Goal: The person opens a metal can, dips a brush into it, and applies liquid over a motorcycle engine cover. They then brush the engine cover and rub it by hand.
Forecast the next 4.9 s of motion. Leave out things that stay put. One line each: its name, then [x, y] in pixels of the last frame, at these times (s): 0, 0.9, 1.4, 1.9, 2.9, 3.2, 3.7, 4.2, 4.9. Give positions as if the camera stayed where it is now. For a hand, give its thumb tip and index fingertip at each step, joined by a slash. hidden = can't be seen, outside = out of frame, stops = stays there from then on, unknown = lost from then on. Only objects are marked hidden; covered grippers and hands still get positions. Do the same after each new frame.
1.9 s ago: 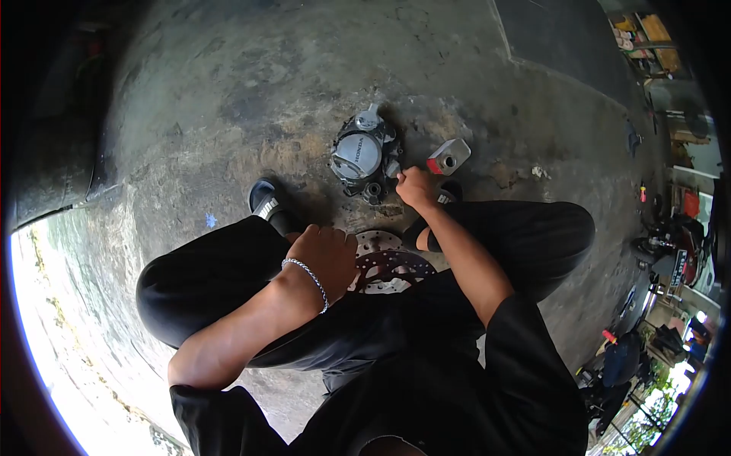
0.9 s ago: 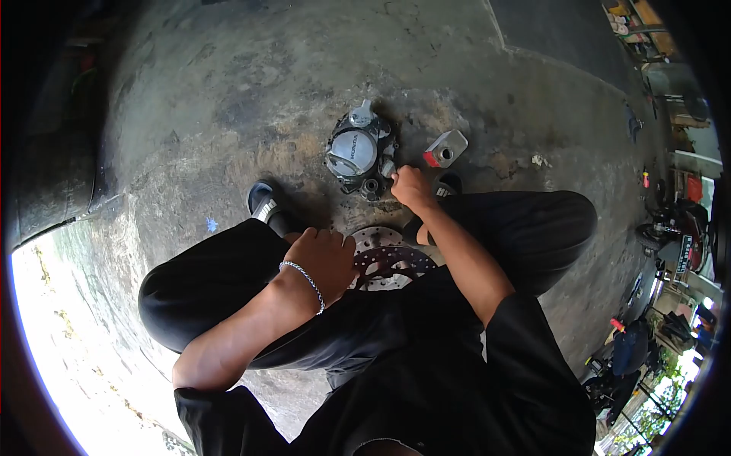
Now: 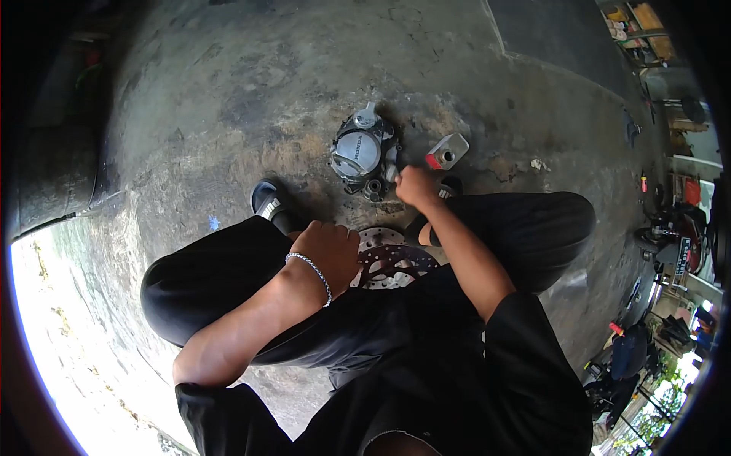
rectangular metal can with red label: [447, 153] [447, 153] [447, 153] [447, 153] [447, 153] [442, 158] [435, 165] [393, 134] [382, 116]
small paintbrush with red-tipped handle: [393, 174] [397, 169] [394, 176] [387, 182] [389, 200] stops
left hand: [355, 265]/[344, 244] [359, 263]/[348, 241] [356, 265]/[347, 243] [354, 264]/[345, 241] [353, 244]/[341, 229] [353, 236]/[335, 225] [359, 242]/[342, 225] [359, 212]/[343, 186] [275, 120]/[262, 99]
right hand: [401, 182]/[408, 185] [406, 173]/[412, 178] [405, 178]/[409, 182] [387, 181]/[389, 185] [418, 169]/[420, 174] [451, 134]/[469, 140] [444, 144]/[450, 152] [408, 140]/[397, 138] [383, 153]/[416, 126]

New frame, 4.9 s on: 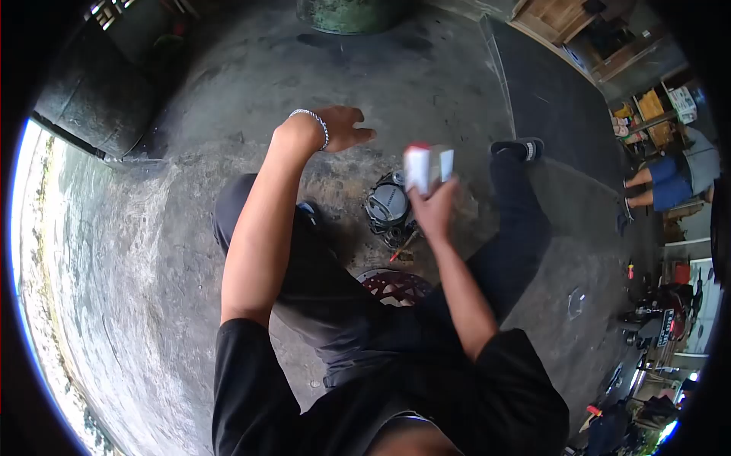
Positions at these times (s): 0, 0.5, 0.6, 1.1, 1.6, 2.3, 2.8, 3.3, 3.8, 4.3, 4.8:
rectangular metal can with red label: [427, 168] [434, 157] [457, 136] [421, 178] [417, 179] [434, 188] [404, 171] [380, 119] [358, 87] [339, 74] [282, 73]
small paintbrush with red-tipped handle: [405, 244] [405, 244] [405, 244] [405, 244] [405, 244] [405, 244] [405, 244] [394, 252] [393, 262] [400, 159] [390, 150]
left hand: [373, 140]/[359, 126] [409, 143]/[388, 134] [414, 148]/[393, 138] [420, 175]/[420, 146] [445, 161]/[450, 124] [418, 118]/[411, 86] [419, 185]/[399, 193] [382, 145]/[355, 140] [361, 116]/[334, 113] [348, 105]/[320, 93] [305, 96]/[281, 83]
right hand: [421, 195]/[448, 180] [426, 172]/[448, 168] [446, 158]/[474, 152] [411, 190]/[433, 179] [411, 191]/[427, 186] [445, 184]/[432, 193] [423, 187]/[399, 194] [401, 209]/[394, 217] [409, 234]/[413, 233] [404, 163]/[405, 167] [393, 159]/[394, 161]

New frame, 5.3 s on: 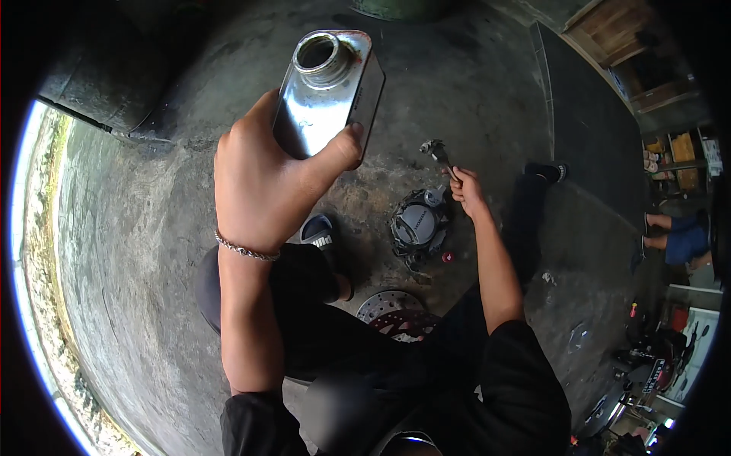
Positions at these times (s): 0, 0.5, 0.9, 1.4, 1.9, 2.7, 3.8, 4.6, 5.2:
rectangular metal can with red label: [329, 97] [415, 139] [375, 175] [409, 171] stops
small paintbrush with red-tipped handle: [443, 161] [454, 226] [461, 220] [466, 220] [454, 224] [442, 218] [438, 216] [434, 220] [429, 193]
left hand: [343, 142]/[310, 129] [415, 168]/[380, 156] [379, 198]/[353, 186] [408, 190]/[392, 172] [405, 186]/[390, 167] [375, 84]/[343, 80] [401, 321]/[383, 309] [402, 321]/[389, 306] [391, 311]/[375, 301]
right hand: [455, 169]/[446, 175] [462, 232]/[456, 242] [463, 227]/[453, 237] [469, 228]/[458, 235] [459, 230]/[449, 235] [445, 236]/[447, 229] [445, 228]/[448, 224] [432, 242]/[435, 233] [432, 205]/[434, 196]

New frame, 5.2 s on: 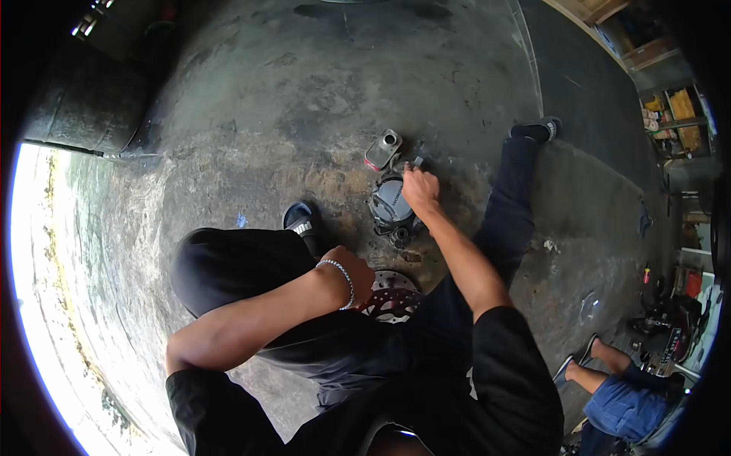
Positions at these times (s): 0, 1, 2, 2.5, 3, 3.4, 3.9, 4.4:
small paintbrush with red-tipped handle: [404, 166] [406, 182] [413, 184] [426, 186] [433, 191] [425, 188] [425, 187] [415, 189]
left hand: [361, 291]/[346, 282] [360, 288]/[351, 285] [361, 277]/[351, 275] [367, 280]/[349, 265] [367, 273]/[345, 267] [367, 270]/[348, 259] [370, 272]/[348, 268] unknown
right hand: [409, 178]/[411, 169] [420, 189]/[423, 184] [417, 190]/[421, 189] [429, 197]/[433, 198] [435, 203]/[438, 202] [430, 195]/[433, 196] [423, 203]/[426, 201] [427, 196]/[431, 196]

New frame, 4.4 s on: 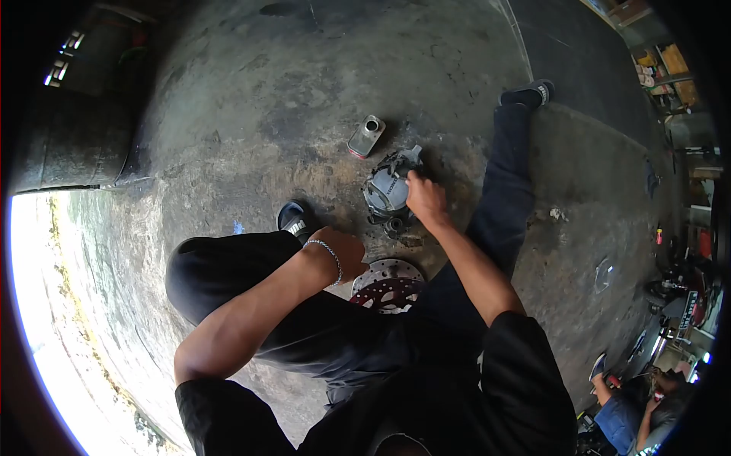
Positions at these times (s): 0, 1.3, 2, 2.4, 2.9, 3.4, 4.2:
small paintbrush with red-tipped handle: [403, 172] [411, 157] [413, 157] [407, 161] [410, 156] [414, 162] [412, 162]

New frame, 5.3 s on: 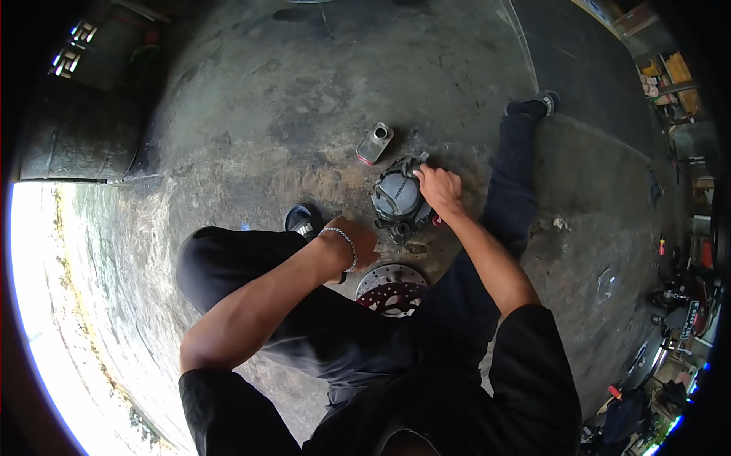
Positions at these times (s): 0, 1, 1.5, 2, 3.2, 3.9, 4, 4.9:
small paintbrush with red-tipped handle: [413, 172] [416, 163] [419, 166] [426, 159] [421, 163] [418, 167] [420, 161] [427, 161]

